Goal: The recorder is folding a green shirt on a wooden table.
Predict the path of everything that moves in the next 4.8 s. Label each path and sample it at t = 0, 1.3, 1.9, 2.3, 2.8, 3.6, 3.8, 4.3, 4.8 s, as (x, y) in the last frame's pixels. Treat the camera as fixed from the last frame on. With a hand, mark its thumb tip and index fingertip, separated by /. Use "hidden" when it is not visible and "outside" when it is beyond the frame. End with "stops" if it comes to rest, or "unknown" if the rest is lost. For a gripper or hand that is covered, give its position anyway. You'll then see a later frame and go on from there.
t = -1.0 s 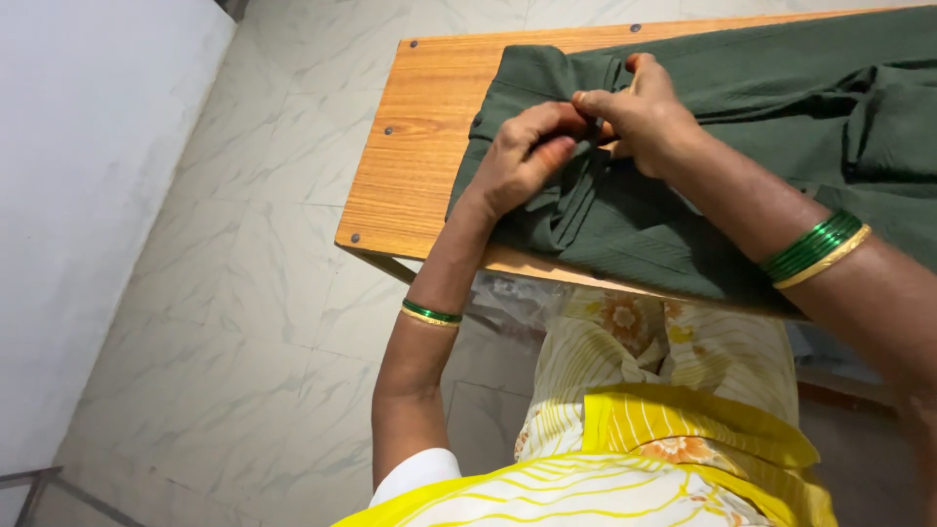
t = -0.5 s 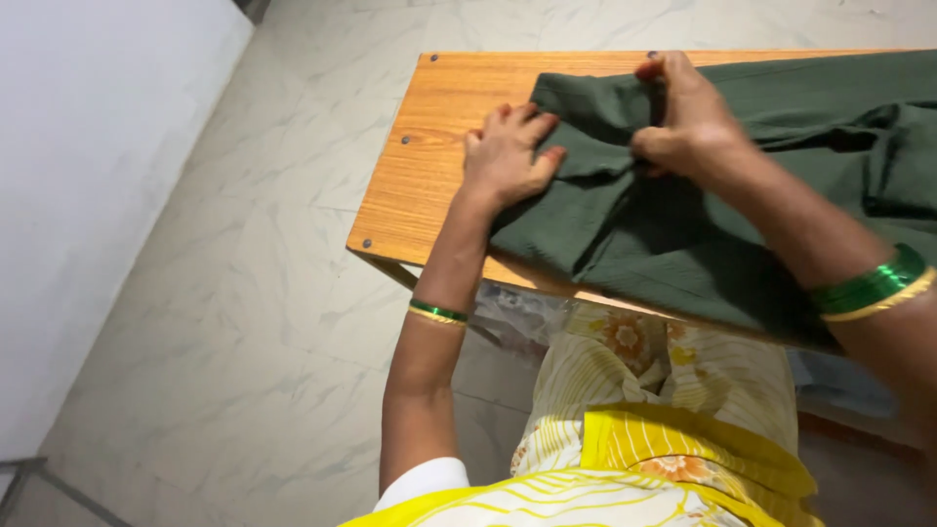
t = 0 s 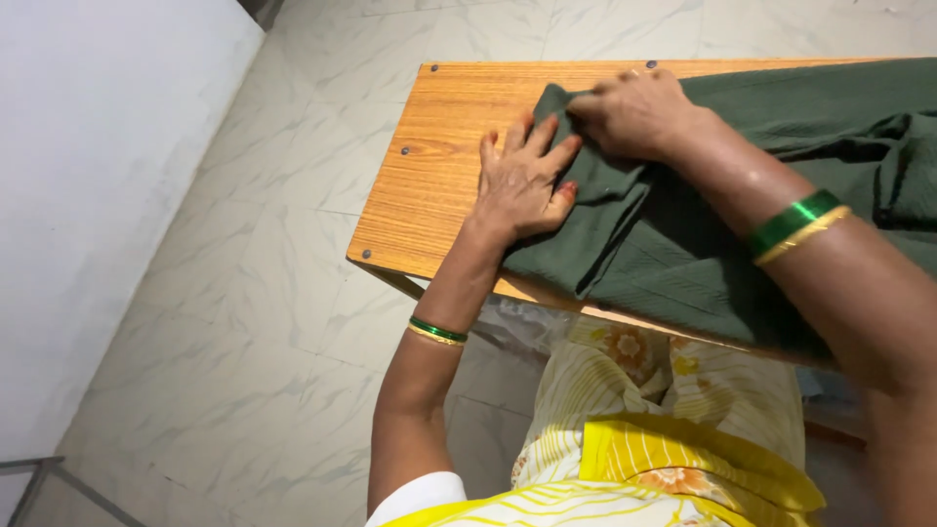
dark green shirt: (739, 212) (774, 239) (889, 246) outside outside outside (934, 229) outside outside
left hand: (570, 186)/(570, 132) (523, 138)/(516, 134) outside/(933, 93) outside (819, 144)/(763, 26) (675, 113)/(639, 66) (764, 224)/(736, 140) (775, 302)/(829, 264) (763, 287)/(797, 272)
right hand: (581, 133)/(575, 113) (694, 175)/(671, 141) (914, 47)/(845, 80) (863, 132)/(855, 103) (800, 83)/(740, 120) outside outside outside outside

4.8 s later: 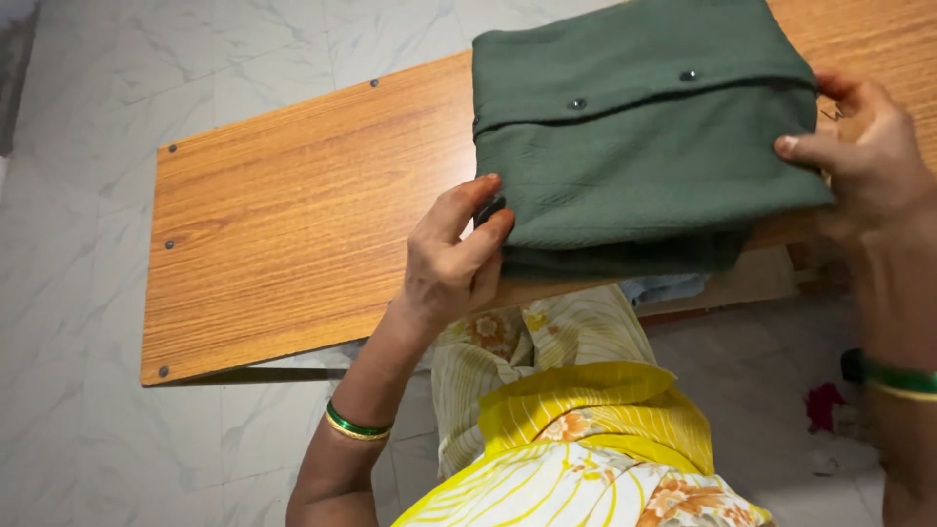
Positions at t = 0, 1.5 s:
left hand: (495, 235)/(505, 213) (480, 70)/(472, 63)
right hand: (773, 144)/(797, 88) outside

